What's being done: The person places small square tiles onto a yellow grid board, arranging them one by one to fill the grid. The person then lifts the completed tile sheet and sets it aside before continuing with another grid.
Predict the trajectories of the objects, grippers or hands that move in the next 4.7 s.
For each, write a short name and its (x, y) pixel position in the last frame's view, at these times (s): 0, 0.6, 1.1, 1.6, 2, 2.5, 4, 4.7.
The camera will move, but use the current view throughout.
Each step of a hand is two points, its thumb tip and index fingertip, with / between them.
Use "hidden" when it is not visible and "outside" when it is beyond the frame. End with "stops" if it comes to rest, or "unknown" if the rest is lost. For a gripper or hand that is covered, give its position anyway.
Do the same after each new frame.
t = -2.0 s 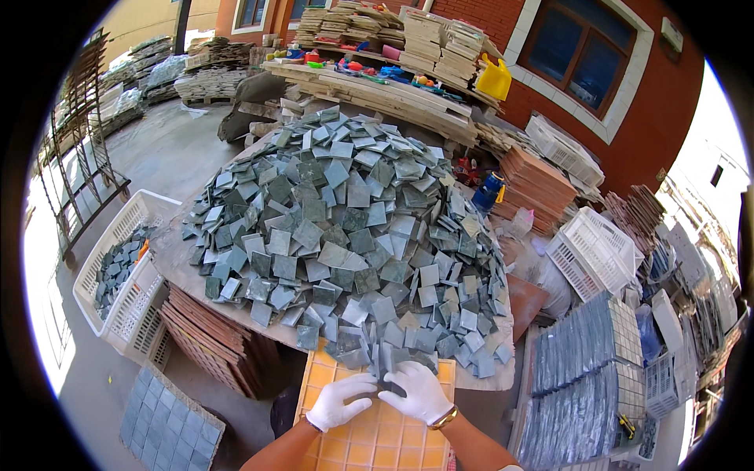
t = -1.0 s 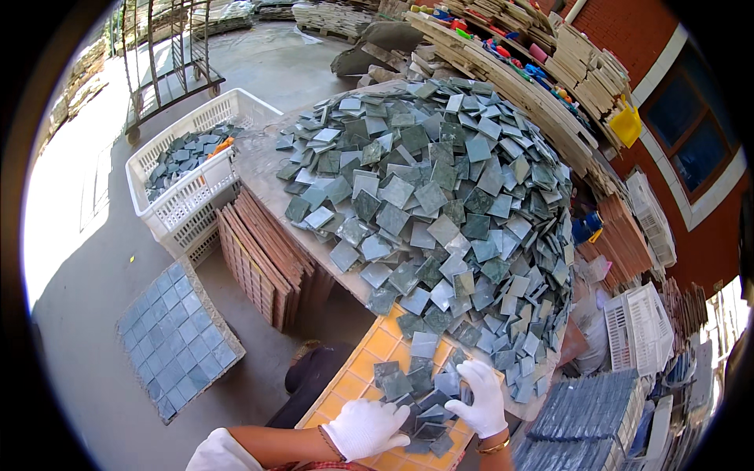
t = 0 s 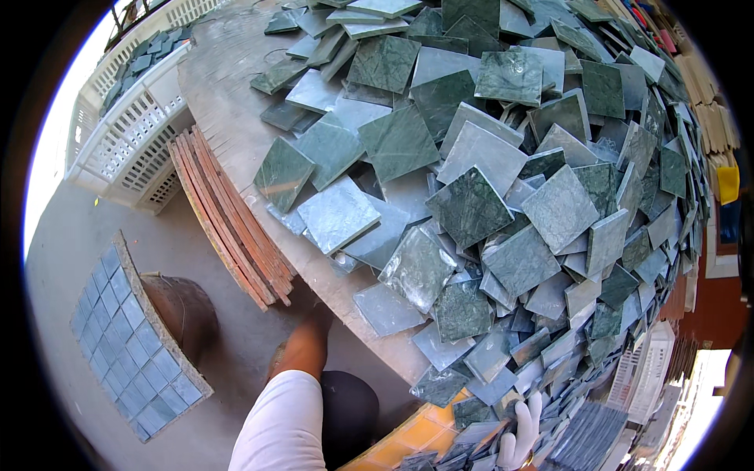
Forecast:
dark green square tile: hidden hidden hidden hidden (325, 328) outside outside outside
left hand: (341, 286)/(336, 283) (338, 290)/(332, 286) (335, 297)/(328, 291) (326, 304)/(318, 296) (317, 330)/(318, 335) outside outside/(366, 464) outside
right hand: (508, 435)/(527, 401) (511, 436)/(525, 403) (512, 435)/(526, 402) (509, 433)/(523, 400) (495, 423)/(508, 395) outside/(496, 461) outside outside

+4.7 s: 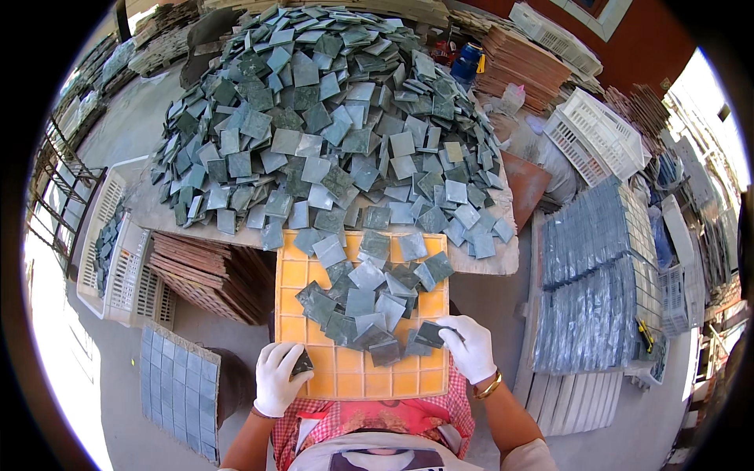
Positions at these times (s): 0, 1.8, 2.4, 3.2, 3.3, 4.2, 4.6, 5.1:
dark green square tile: (302, 364) hidden (305, 333) stops
dark green square tile: (431, 336) hidden hidden (423, 380) (424, 380) (432, 381) stops
bunch of grey-green tiles: (363, 306) (362, 285) stops
left hand: (310, 374)/(301, 347) (346, 330)/(341, 300) (295, 348)/(290, 326) (368, 267)/(377, 240) (379, 227)/(394, 198) (315, 215)/(324, 203) stops
right hand: (439, 334)/(440, 319) (404, 295)/(406, 272) (428, 362)/(422, 331) (402, 406)/(387, 391) (400, 396)/(392, 378) (370, 188)/(371, 163) (408, 146)/(421, 151) (355, 206)/(363, 178)

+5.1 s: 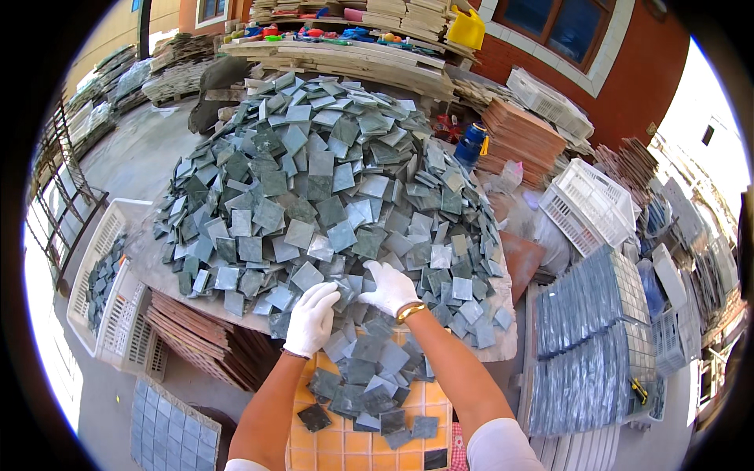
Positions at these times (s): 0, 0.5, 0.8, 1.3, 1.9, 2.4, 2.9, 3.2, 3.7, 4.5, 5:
dark grey square tile: hidden hidden hidden hidden (371, 401) (348, 452) (307, 464) (307, 463) (292, 458) hidden hidden
left hand: (328, 307)/(336, 294) (329, 307)/(337, 294) (329, 308)/(338, 295) (331, 309)/(339, 294) (330, 371)/(329, 345) (344, 464)/(340, 432) outside/(298, 451) outside/(299, 450) (296, 470)/(283, 448) (362, 327)/(367, 290) (334, 289)/(333, 284)
right hand: (362, 295)/(370, 268) (380, 290)/(379, 281) (371, 280)/(366, 272) (377, 286)/(381, 283) (384, 420)/(386, 410) (357, 468)/(354, 434) (388, 453)/(392, 427) (390, 458)/(392, 436) (398, 454)/(401, 436) (385, 311)/(387, 298) (363, 275)/(360, 275)

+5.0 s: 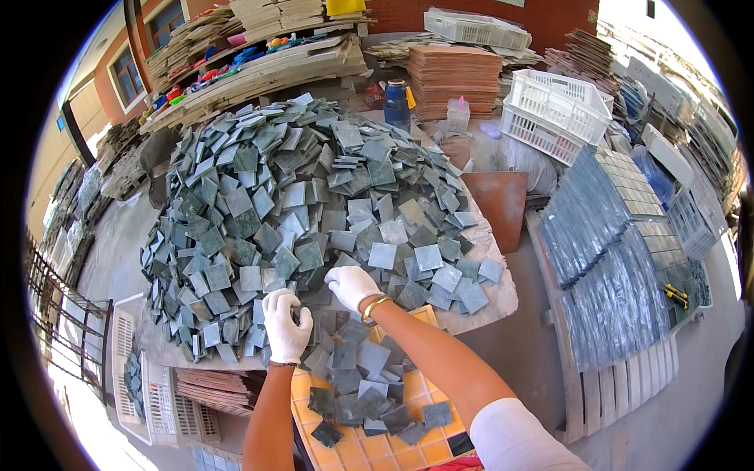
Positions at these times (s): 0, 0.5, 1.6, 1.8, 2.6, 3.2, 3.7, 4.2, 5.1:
dark grey square tile: hidden hidden hidden hidden hidden (351, 295) (340, 435) (342, 469) hidden
left hand: (300, 310)/(295, 306) (273, 326)/(272, 321) (287, 320)/(276, 312) (287, 320)/(277, 313) (287, 321)/(279, 315) (289, 317)/(277, 307) (292, 378)/(280, 354) outside/(306, 461) (351, 437)/(319, 417)
right hand: (328, 283)/(327, 282) (334, 304)/(331, 288) (339, 304)/(334, 285) (335, 304)/(332, 286) (332, 298)/(333, 295) (364, 285)/(359, 276) (352, 425)/(346, 417) (353, 465)/(345, 457) (399, 423)/(413, 387)

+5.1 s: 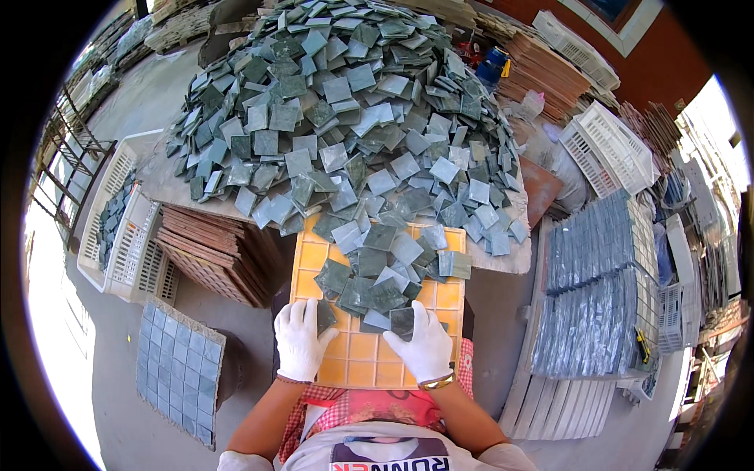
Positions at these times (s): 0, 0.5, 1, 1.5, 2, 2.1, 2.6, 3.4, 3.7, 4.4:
dark green square tile: (324, 316) (327, 378) (336, 374) hidden hidden hidden hidden hidden hidden hidden
blue-grey square tile: (436, 333) (436, 333) (436, 333) (436, 333) (436, 333) (436, 333) (437, 332) (450, 331) (451, 334) (442, 347)
dark green square tile: (403, 323) (418, 375) stops
blue-grey square tile: (404, 344) (404, 344) (404, 344) (417, 333) (391, 364) (386, 366) (391, 376) stops
grey-green square tile: hidden hidden hidden hidden (379, 317) (358, 359) (360, 374) stops
light grey square tile: hidden hidden hidden hidden hidden (380, 301) (380, 301) (380, 301) (380, 301) (369, 347)
left hand: (333, 332)/(314, 298) (327, 393)/(323, 364) (329, 387)/(328, 360) (375, 351)/(371, 319) (375, 335)/(376, 297) (360, 376)/(363, 341) (353, 390)/(354, 362) (358, 393)/(364, 363) (365, 368)/(371, 341) (371, 367)/(375, 331)
right hand: (389, 334)/(418, 301) (423, 390)/(422, 362) (412, 384)/(415, 361) (419, 343)/(420, 323) (394, 369)/(392, 352) (392, 373)/(391, 355) (441, 346)/(447, 327) (459, 329)/(451, 317) (453, 326)/(447, 317) (439, 357)/(441, 341)

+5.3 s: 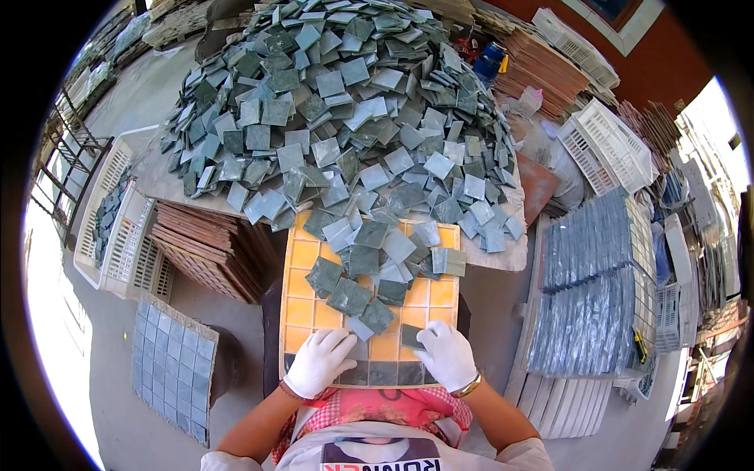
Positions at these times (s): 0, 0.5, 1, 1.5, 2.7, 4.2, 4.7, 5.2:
light grey square tile: (357, 350) (356, 349) (342, 346) (327, 342) stops
grey-green square tile: (377, 316) (377, 316) (377, 318) (383, 346) hidden hidden (383, 348) (383, 348)
light grey square tile: (359, 327) (359, 327) (359, 327) (359, 327) (363, 343) (355, 346) stops
green marbled square tile: (350, 298) (350, 298) (350, 298) (350, 298) (350, 298) (350, 298) (351, 304) (292, 316)
dark green square tile: hidden hidden hidden hidden (368, 316) (374, 320) (443, 312) (444, 324)
left hand: (352, 364)/(353, 339) (350, 364)/(353, 338) (349, 347)/(350, 335) (329, 354)/(327, 326) (328, 333)/(327, 309) (302, 354)/(299, 331) (349, 320)/(348, 293) (293, 334)/(288, 300)
right hand: (416, 354)/(422, 340) (409, 358)/(412, 336) (380, 336)/(383, 303) (387, 363)/(388, 342) (369, 336)/(365, 325) (376, 336)/(382, 307) (442, 329)/(451, 301) (446, 332)/(449, 312)

